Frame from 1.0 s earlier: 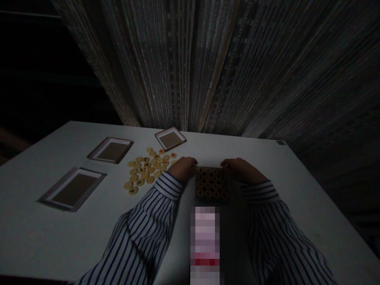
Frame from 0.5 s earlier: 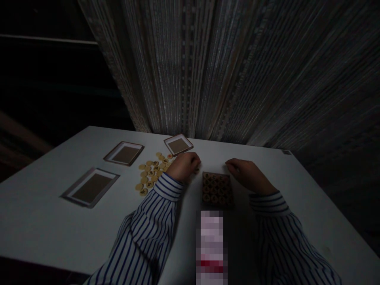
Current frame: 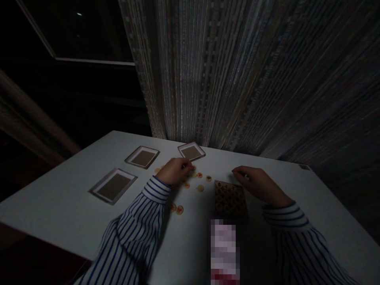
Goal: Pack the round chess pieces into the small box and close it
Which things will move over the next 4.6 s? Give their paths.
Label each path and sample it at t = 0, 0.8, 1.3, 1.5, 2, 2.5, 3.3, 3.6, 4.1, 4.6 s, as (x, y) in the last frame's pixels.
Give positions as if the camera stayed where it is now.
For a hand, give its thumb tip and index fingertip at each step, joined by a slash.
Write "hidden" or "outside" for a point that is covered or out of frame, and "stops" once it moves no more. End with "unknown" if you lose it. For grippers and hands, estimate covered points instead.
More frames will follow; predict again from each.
round wooden chess piece: hidden hidden hidden hidden hidden (171, 161) (176, 156) (183, 160) (188, 164) (197, 167)
left hand: (190, 168)/(192, 169) (167, 166)/(171, 162) (168, 169)/(174, 165) (168, 169)/(174, 165) (168, 169)/(174, 167) (170, 164)/(174, 160) (176, 160)/(179, 153) (181, 164)/(183, 156) (187, 168)/(189, 162) (196, 170)/(197, 164)
right hand: (235, 174)/(231, 175) (205, 166)/(202, 168) (184, 166)/(186, 170) (183, 167)/(185, 171) (184, 168)/(185, 172) (186, 169)/(186, 172) (189, 165)/(188, 169) (188, 160)/(188, 162) (190, 163)/(192, 163) (200, 166)/(201, 164)

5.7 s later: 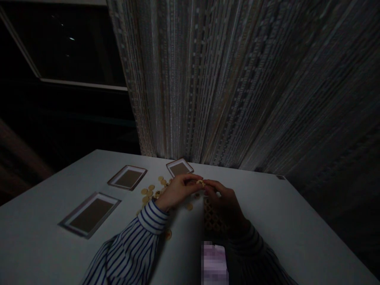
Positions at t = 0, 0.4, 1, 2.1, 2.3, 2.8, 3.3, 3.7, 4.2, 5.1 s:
round wooden chess piece: (201, 183) (207, 183) (215, 188) (214, 187) (215, 188) (221, 193) (226, 195) (228, 197) hidden hidden
left hand: (205, 186)/(204, 181) (210, 184)/(210, 181) (215, 185)/(219, 187) (215, 188)/(214, 186) (216, 190)/(214, 188) (212, 191)/(213, 190) (209, 208)/(211, 196) (208, 233)/(216, 201) (206, 237)/(215, 201) (206, 236)/(214, 201)
right hand: (206, 187)/(200, 183) (211, 190)/(206, 183) (217, 193)/(214, 189) (217, 197)/(215, 187) (218, 198)/(215, 188) (224, 198)/(222, 191) (229, 199)/(227, 194) (231, 201)/(228, 199) (231, 205)/(229, 203) (231, 206)/(228, 204)

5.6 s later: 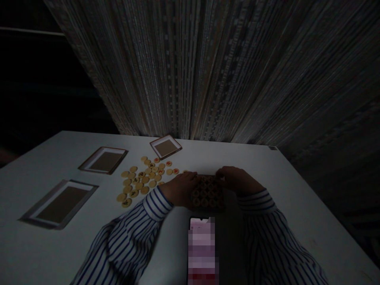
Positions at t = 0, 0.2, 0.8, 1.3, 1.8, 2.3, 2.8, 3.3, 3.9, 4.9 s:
right hand: (220, 181)/(218, 179) (220, 181)/(217, 178) (220, 180)/(217, 179) (221, 179)/(217, 178) (213, 179)/(212, 179) (212, 180)/(211, 181) (206, 178)/(206, 177) (206, 180)/(204, 179) (210, 179)/(210, 178) (220, 181)/(215, 178)

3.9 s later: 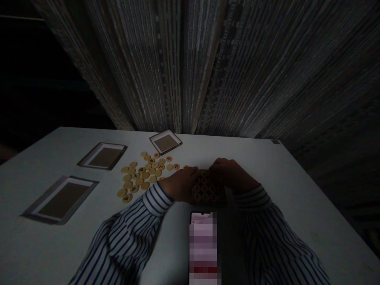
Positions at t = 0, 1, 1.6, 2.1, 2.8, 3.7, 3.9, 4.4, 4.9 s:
left hand: (195, 205)/(202, 173) (194, 204)/(202, 173) (195, 205)/(203, 173) (194, 203)/(203, 173) (195, 202)/(192, 175) (195, 202)/(197, 182) stops
right hand: (211, 174)/(211, 173) (221, 175)/(216, 173) (221, 174)/(216, 172) (221, 173)/(217, 169) (228, 185)/(223, 177) (225, 187)/(217, 180) (225, 187)/(216, 180) (224, 187)/(216, 181) (225, 192)/(217, 185)

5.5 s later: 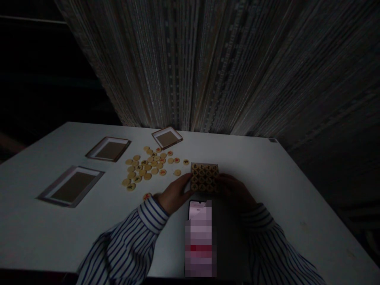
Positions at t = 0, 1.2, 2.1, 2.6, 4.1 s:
left hand: (193, 192)/(196, 174) (192, 191)/(195, 174) (191, 186)/(193, 173) (175, 171)/(176, 171) (142, 158)/(144, 159)
right hand: (220, 183)/(213, 179) (222, 181)/(215, 173) (222, 179)/(218, 173) (228, 173)/(226, 173) (215, 145)/(215, 148)

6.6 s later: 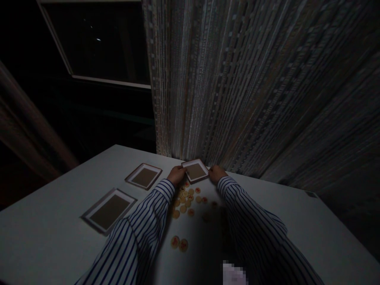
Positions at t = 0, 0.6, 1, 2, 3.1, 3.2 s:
small square box lid with white border and brown center: hidden (200, 169) (207, 172) (232, 202) (236, 210) (238, 210)

